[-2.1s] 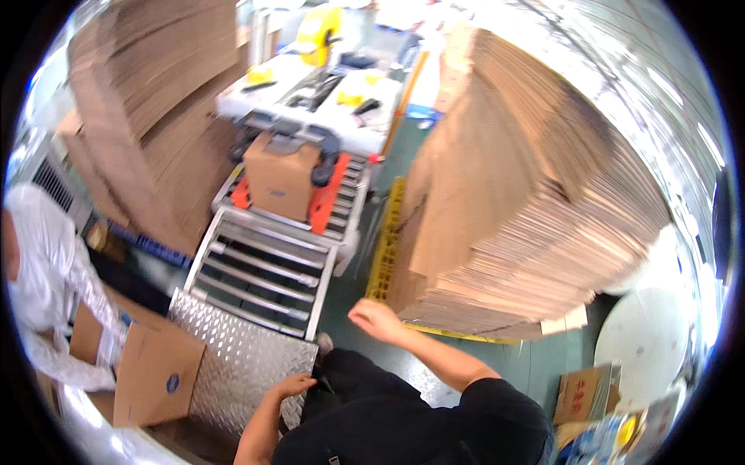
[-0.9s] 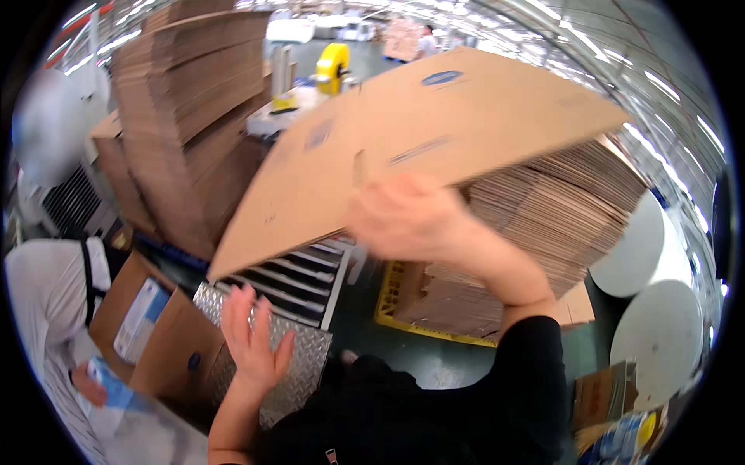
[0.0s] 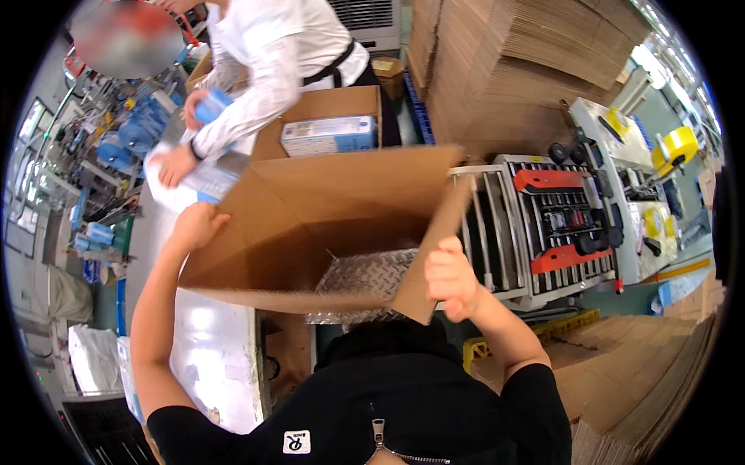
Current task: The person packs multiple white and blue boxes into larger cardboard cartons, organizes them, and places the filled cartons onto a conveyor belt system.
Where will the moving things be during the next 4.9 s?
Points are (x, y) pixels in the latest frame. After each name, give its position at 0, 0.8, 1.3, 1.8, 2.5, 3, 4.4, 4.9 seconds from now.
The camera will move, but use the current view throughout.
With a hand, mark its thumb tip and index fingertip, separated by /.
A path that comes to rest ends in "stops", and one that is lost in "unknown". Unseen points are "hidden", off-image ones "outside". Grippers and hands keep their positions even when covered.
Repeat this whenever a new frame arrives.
brown cardboard carton: (326, 232) (335, 262) (417, 248) (366, 264) (356, 254) (322, 258) stops
white and blue box: hidden (138, 230) (138, 230) (138, 230) (140, 227) (196, 239) (399, 220) (357, 269)
white and blue box: hidden hidden hidden (105, 236) (105, 236) (110, 233) (333, 296) (286, 286)
white and blue box: hidden hidden hidden hidden hidden (84, 229) (84, 229) (156, 225)
left hand: (236, 227)/(223, 229) (279, 247)/(273, 229) (340, 287)/(342, 258) (304, 267)/(287, 236) (172, 194)/(162, 195) (134, 242)/(113, 235) (326, 315)/(334, 292) (176, 229)/(173, 195)
right hand: (425, 308)/(428, 299) (386, 261)/(388, 227) (521, 260)/(501, 258) (462, 271)/(472, 236) (417, 249)/(419, 245) (252, 251)/(214, 232) (400, 277)/(408, 240) (355, 287)/(342, 274)

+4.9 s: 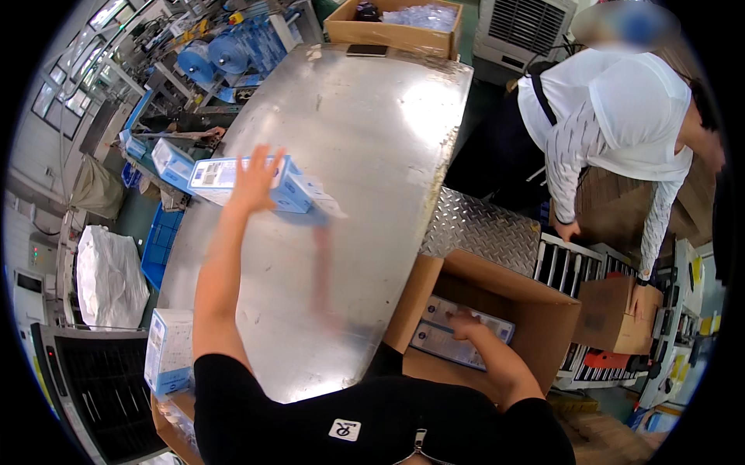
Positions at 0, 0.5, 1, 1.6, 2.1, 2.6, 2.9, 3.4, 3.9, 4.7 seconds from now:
white and blue box: (247, 183) (370, 289) (359, 318) (593, 364) (487, 306) (481, 298) stops
white and blue box: (175, 165) (212, 186) (345, 254) (502, 351) (467, 356) stops
small clear plastic piece: hidden hidden hidden hidden hidden hidden hidden (236, 369) (302, 342) (352, 343)
left hand: (284, 207)/(295, 162) (246, 163)/(231, 151) (311, 261)/(311, 220) (452, 363)/(488, 342) (464, 339)/(461, 327) (260, 370)/(251, 363) (217, 337)/(204, 332) (230, 364)/(235, 366) (306, 347)/(307, 348) (345, 339)/(348, 342)
right hand: (457, 332)/(447, 312) (407, 291)/(361, 273) (372, 324)/(340, 300) (593, 378)/(587, 357) (499, 319)/(481, 300) (479, 302)/(477, 283) (489, 311)/(486, 296) (497, 318)/(493, 302) (447, 327)/(439, 316) (370, 348)/(366, 346)

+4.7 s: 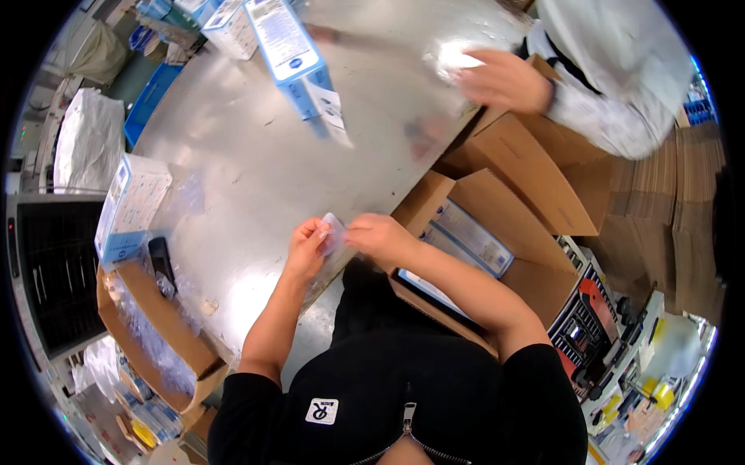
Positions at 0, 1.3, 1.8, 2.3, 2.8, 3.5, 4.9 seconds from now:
brown cardboard carton: (483, 256) (483, 256) (483, 256) (483, 256) (483, 256) (483, 256) (494, 280)
white and blue box: hidden (247, 29) (236, 30) (326, 126) (332, 165) (570, 330) (539, 275)
white and blue box: hidden (204, 10) (204, 10) (204, 10) (303, 93) (529, 175) (535, 304)
left hand: (326, 228)/(328, 232) (274, 266)/(276, 258) (220, 64)/(200, 42) (250, 76)/(257, 40) (230, 140)/(256, 81) (407, 187)/(431, 122) (418, 202)/(409, 182)
right hand: (352, 245)/(349, 241) (401, 231)/(407, 231) (458, 252)/(462, 250) (394, 161)/(378, 111) (363, 174)/(335, 137) (562, 365)/(559, 337) (496, 272)/(520, 245)

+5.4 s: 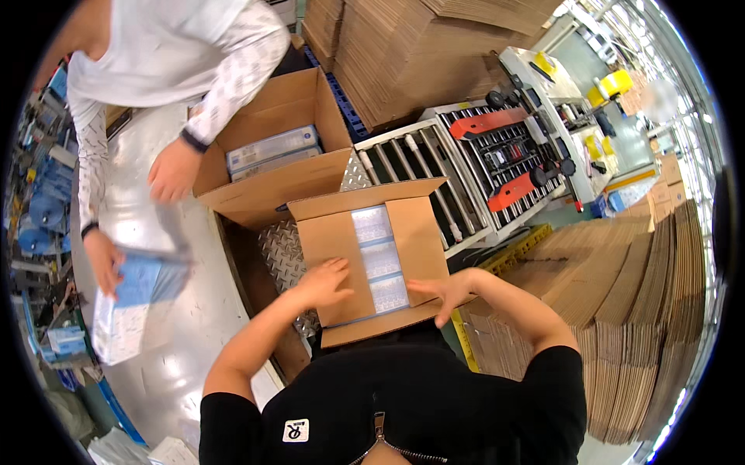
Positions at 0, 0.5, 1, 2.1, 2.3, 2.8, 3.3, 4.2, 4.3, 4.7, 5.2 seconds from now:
brown cardboard carton: (372, 262) (389, 246) (501, 146) (621, 231) (621, 231) (621, 231) hidden hidden hidden hidden hidden
brown cardboard carton: hidden hidden hidden hidden hidden (686, 370) (611, 275) (454, 300) (441, 295) (312, 297) (340, 276)
left hand: (347, 293)/(346, 270) (316, 274)/(307, 256) (419, 184)/(396, 176) (331, 268)/(328, 260) (351, 269)/(351, 260) (347, 269)/(347, 264) (430, 295)/(449, 274) (318, 343)/(305, 329) (315, 342)/(302, 341) (208, 328)/(197, 332) (283, 341)/(261, 290)
right hand: (427, 309)/(405, 260) (425, 236)/(435, 226) (476, 153)/(481, 136) (677, 330)/(682, 328) (687, 332)/(694, 324) (678, 359)/(680, 354) (465, 306)/(470, 294) (490, 298)/(490, 295) (479, 298)/(490, 290) (407, 344)/(405, 316) (332, 197)/(344, 176)

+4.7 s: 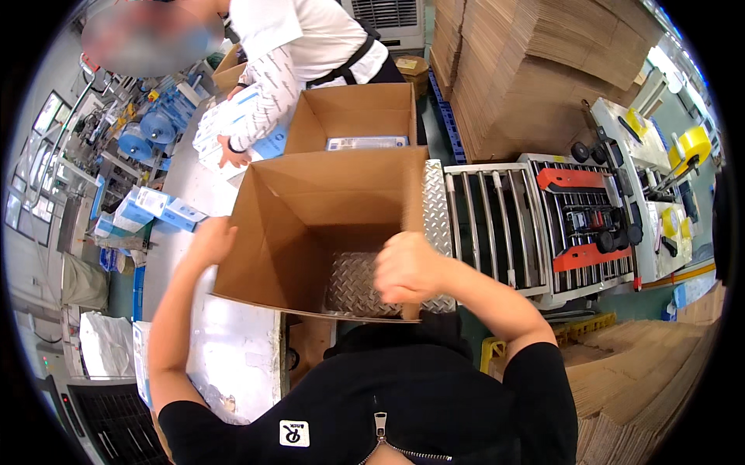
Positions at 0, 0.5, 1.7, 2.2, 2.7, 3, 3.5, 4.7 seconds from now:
brown cardboard carton: (326, 232) (364, 235) (394, 246) (410, 223) (395, 262) (389, 248) (369, 250) (369, 250)
white and blue box: hidden (188, 194) (188, 194) (188, 194) (188, 194) (199, 197) (248, 258) (502, 231)
white and blue box: hidden (148, 211) (148, 211) (148, 211) (148, 211) (148, 211) (156, 219) (318, 195)
left hand: (249, 233)/(240, 235) (300, 280)/(304, 231) (352, 272)/(343, 247) (336, 235)/(333, 212) (281, 244)/(273, 238) (213, 222)/(199, 197) (179, 176)/(175, 171) (273, 241)/(266, 196)
right hand: (378, 308)/(394, 290) (379, 175)/(395, 163) (495, 258)/(492, 234) (516, 258)/(516, 233) (463, 280)/(464, 261) (437, 210)/(448, 185) (278, 250)/(249, 237) (518, 251)/(501, 236)

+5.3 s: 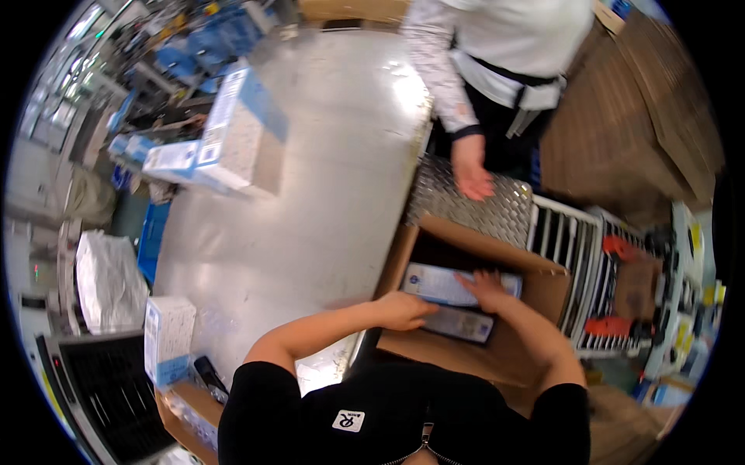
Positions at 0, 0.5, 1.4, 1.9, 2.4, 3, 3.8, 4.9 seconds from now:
white and blue box: (242, 128) (252, 125) (369, 252) (584, 316) (471, 298) (464, 267) (459, 272) (459, 272)
white and blue box: (175, 163) (175, 163) (242, 265) (491, 338) (448, 345) (467, 334) stops
small clear plastic piece: hidden hidden hidden hidden hidden (224, 337) (398, 312) hidden
left hand: (408, 316)/(418, 305) (270, 156)/(249, 130) (254, 257)/(234, 221) (398, 333)/(436, 333) (457, 294)/(452, 271) (244, 342)/(238, 339) (378, 296)/(387, 305) (414, 351)/(421, 336)
right hand: (480, 295)/(458, 277) (413, 243)/(414, 210) (409, 263)/(422, 194) (599, 337)/(589, 312) (507, 320)/(503, 292) (466, 294)/(458, 269) (409, 311)/(410, 310) (401, 285)/(404, 287)

